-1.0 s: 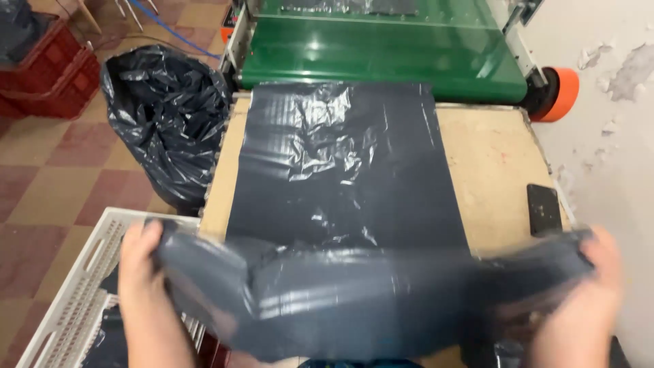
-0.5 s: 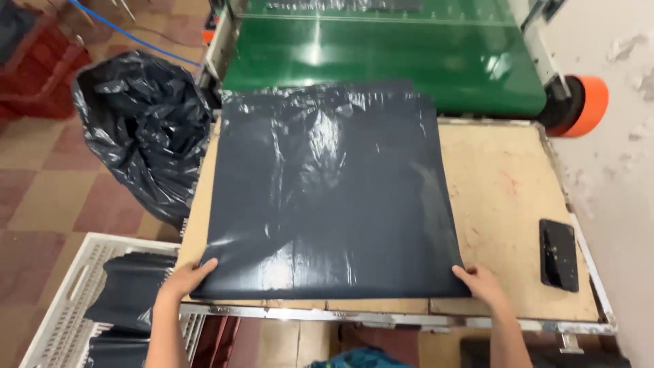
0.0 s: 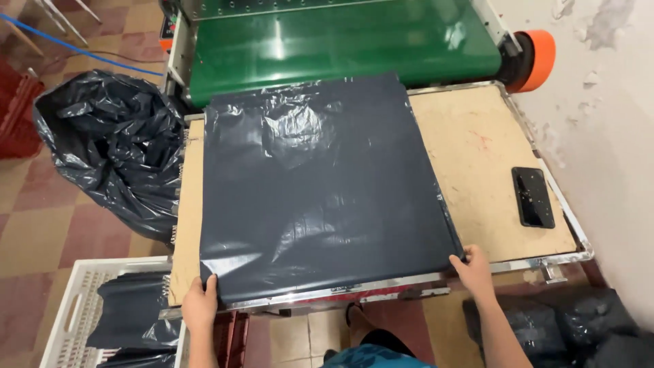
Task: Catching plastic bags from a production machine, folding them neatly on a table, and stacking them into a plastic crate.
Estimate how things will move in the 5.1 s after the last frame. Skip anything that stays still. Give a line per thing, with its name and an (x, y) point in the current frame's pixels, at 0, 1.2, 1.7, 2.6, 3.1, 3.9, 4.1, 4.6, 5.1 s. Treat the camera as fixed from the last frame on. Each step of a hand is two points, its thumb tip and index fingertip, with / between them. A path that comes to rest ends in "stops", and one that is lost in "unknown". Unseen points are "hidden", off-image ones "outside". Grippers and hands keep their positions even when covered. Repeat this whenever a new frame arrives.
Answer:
bunch of black plastic bags: (319, 189) (320, 183) (319, 201) (327, 228) (325, 199) (318, 217) (320, 219) (324, 218) (326, 222)
left hand: (211, 278)/(206, 297) (328, 185)/(322, 165) (302, 178)/(297, 157) (211, 181)/(209, 168) (213, 149)/(211, 144) (226, 280)/(226, 263) (279, 268)/(271, 236) (255, 239)/(230, 227) (282, 209)/(264, 187)
right hand: (454, 259)/(463, 259) (385, 125)/(402, 117) (394, 120)/(401, 113) (432, 152)/(416, 148) (404, 119)/(405, 117) (430, 228)/(428, 230) (381, 252)/(385, 236) (391, 221)/(409, 196) (368, 189)/(380, 166)

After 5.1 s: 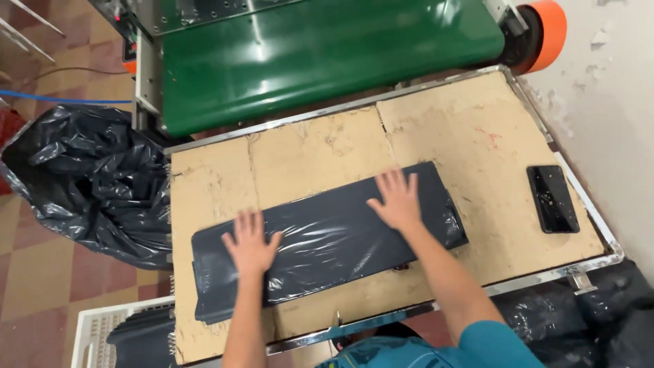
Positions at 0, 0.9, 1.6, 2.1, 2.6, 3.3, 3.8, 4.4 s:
bunch of black plastic bags: (329, 241) (329, 290) (375, 239) (383, 244) (381, 283) outside outside outside
left hand: (280, 234)/(257, 212) (323, 306)/(321, 304) (317, 246)/(312, 254) (357, 206)/(341, 192) (355, 310)/(345, 299) outside outside outside
right hand: (369, 200)/(379, 173) (323, 345)/(320, 333) (387, 297)/(383, 293) (426, 253)/(432, 241) (415, 234)/(411, 210) outside outside outside

